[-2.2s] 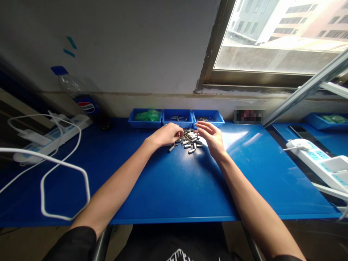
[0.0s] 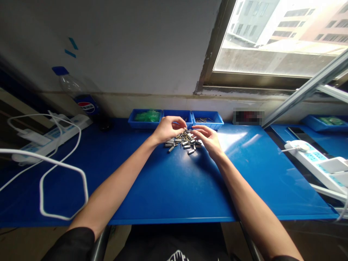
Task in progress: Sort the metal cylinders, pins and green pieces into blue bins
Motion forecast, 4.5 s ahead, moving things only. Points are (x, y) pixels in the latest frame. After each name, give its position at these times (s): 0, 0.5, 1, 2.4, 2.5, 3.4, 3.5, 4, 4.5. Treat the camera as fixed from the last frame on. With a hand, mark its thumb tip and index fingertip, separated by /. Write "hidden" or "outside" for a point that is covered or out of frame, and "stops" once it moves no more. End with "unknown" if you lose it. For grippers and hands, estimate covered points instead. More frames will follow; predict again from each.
left hand: (187, 130)/(186, 129) (186, 133)/(186, 131) (179, 140)/(181, 141) (187, 134)/(191, 129) (189, 135)/(191, 127) (178, 119)/(177, 116) (178, 125)/(179, 123) (176, 134)/(182, 135) (175, 137)/(180, 139)

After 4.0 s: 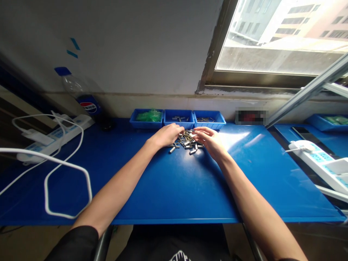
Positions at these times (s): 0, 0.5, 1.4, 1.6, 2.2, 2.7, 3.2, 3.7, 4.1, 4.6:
thin brass pin: hidden hidden hidden hidden hidden (182, 134) (190, 131) hidden hidden hidden
left hand: (178, 134)/(183, 135) (177, 137)/(181, 139) (189, 134)/(192, 130) (180, 134)/(185, 133) (175, 146)/(183, 145) (179, 136)/(185, 137) (188, 135)/(190, 129) (175, 141)/(183, 137) (179, 137)/(186, 134) (179, 136)/(186, 132)
right hand: (195, 131)/(195, 130) (195, 131)/(195, 130) (193, 133)/(193, 133) (199, 128)/(199, 124) (200, 128)/(201, 122) (199, 129)/(200, 124) (194, 133)/(193, 131) (201, 128)/(204, 118) (200, 129)/(199, 124) (196, 131)/(196, 128)

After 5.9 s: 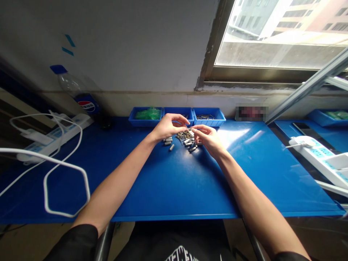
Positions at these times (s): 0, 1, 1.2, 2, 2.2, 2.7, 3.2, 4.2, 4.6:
thin brass pin: hidden hidden (186, 129) (188, 132) (192, 130) (198, 120) hidden hidden hidden
left hand: (190, 131)/(189, 126) (183, 134)/(185, 135) (187, 133)/(187, 130) (189, 136)/(188, 131) (184, 136)/(184, 135) (176, 141)/(180, 142) (182, 132)/(185, 132) (187, 138)/(184, 133) (179, 141)/(180, 140)
right hand: (192, 130)/(191, 129) (198, 126)/(197, 123) (194, 128)/(193, 126) (189, 133)/(188, 135) (192, 129)/(192, 131) (199, 122)/(200, 118) (198, 124)/(196, 123) (189, 134)/(189, 134) (196, 127)/(198, 118)

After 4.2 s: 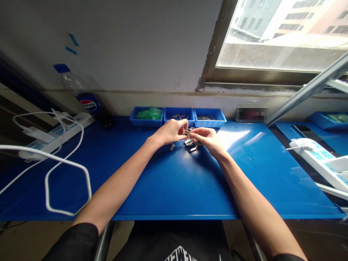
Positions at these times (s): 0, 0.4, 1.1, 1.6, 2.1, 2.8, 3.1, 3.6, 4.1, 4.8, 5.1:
left hand: (188, 139)/(185, 133) (180, 141)/(180, 140) (187, 131)/(188, 131) (189, 137)/(188, 133) (177, 138)/(181, 139) (178, 145)/(183, 141) (173, 141)/(181, 140) (185, 132)/(192, 128) (191, 134)/(193, 124) (181, 137)/(187, 134) (186, 132)/(187, 129)
right hand: (190, 135)/(189, 134) (196, 127)/(199, 119) (195, 128)/(195, 124) (191, 133)/(190, 132) (199, 126)/(200, 119) (198, 127)/(198, 122) (198, 127)/(197, 123) (195, 129)/(194, 127) (191, 133)/(190, 132) (198, 126)/(199, 122) (194, 129)/(194, 125)

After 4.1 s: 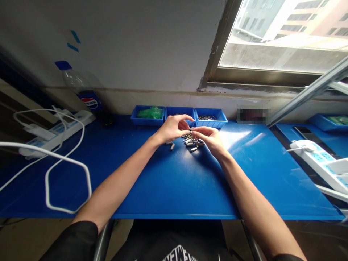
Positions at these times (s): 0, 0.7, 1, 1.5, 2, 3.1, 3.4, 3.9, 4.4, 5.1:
thin brass pin: hidden hidden (186, 128) (197, 128) hidden hidden hidden hidden hidden hidden
thin brass pin: hidden hidden hidden hidden hidden (189, 134) (196, 126) hidden hidden hidden
thin brass pin: hidden hidden hidden hidden hidden hidden hidden hidden (189, 128) (202, 120)
left hand: (192, 133)/(194, 123) (182, 136)/(188, 134) (187, 132)/(188, 128) (184, 134)/(184, 135) (181, 137)/(184, 138) (189, 137)/(190, 132) (184, 139)/(183, 135) (181, 136)/(185, 135) (187, 132)/(192, 128) (183, 136)/(186, 135)
right hand: (192, 133)/(191, 131) (200, 126)/(200, 121) (195, 129)/(195, 125) (197, 127)/(198, 127) (200, 126)/(201, 121) (190, 136)/(189, 133) (197, 128)/(197, 123) (199, 126)/(199, 122) (197, 128)/(196, 125) (203, 124)/(203, 119)

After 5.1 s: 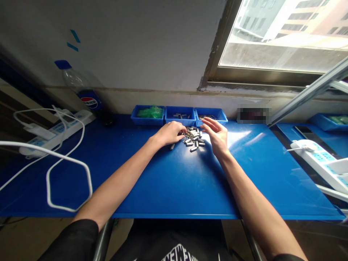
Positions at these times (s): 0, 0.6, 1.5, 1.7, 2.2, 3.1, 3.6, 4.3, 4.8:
thin brass pin: hidden (184, 132) (203, 163) (203, 163) (203, 163) (199, 129) hidden hidden hidden
thin brass pin: hidden hidden hidden hidden hidden hidden hidden (184, 129) (197, 128)
left hand: (183, 136)/(186, 134) (182, 135)/(189, 133) (187, 136)/(189, 135) (190, 141)/(191, 143) (194, 142)/(194, 145) (197, 131)/(196, 130) (183, 131)/(184, 133) (184, 131)/(187, 131) (189, 134)/(189, 129)
right hand: (203, 124)/(203, 118) (200, 126)/(200, 123) (196, 129)/(195, 127) (199, 127)/(199, 126) (203, 126)/(202, 125) (201, 126)/(200, 124) (199, 127)/(200, 119) (199, 127)/(199, 120) (198, 127)/(197, 126)

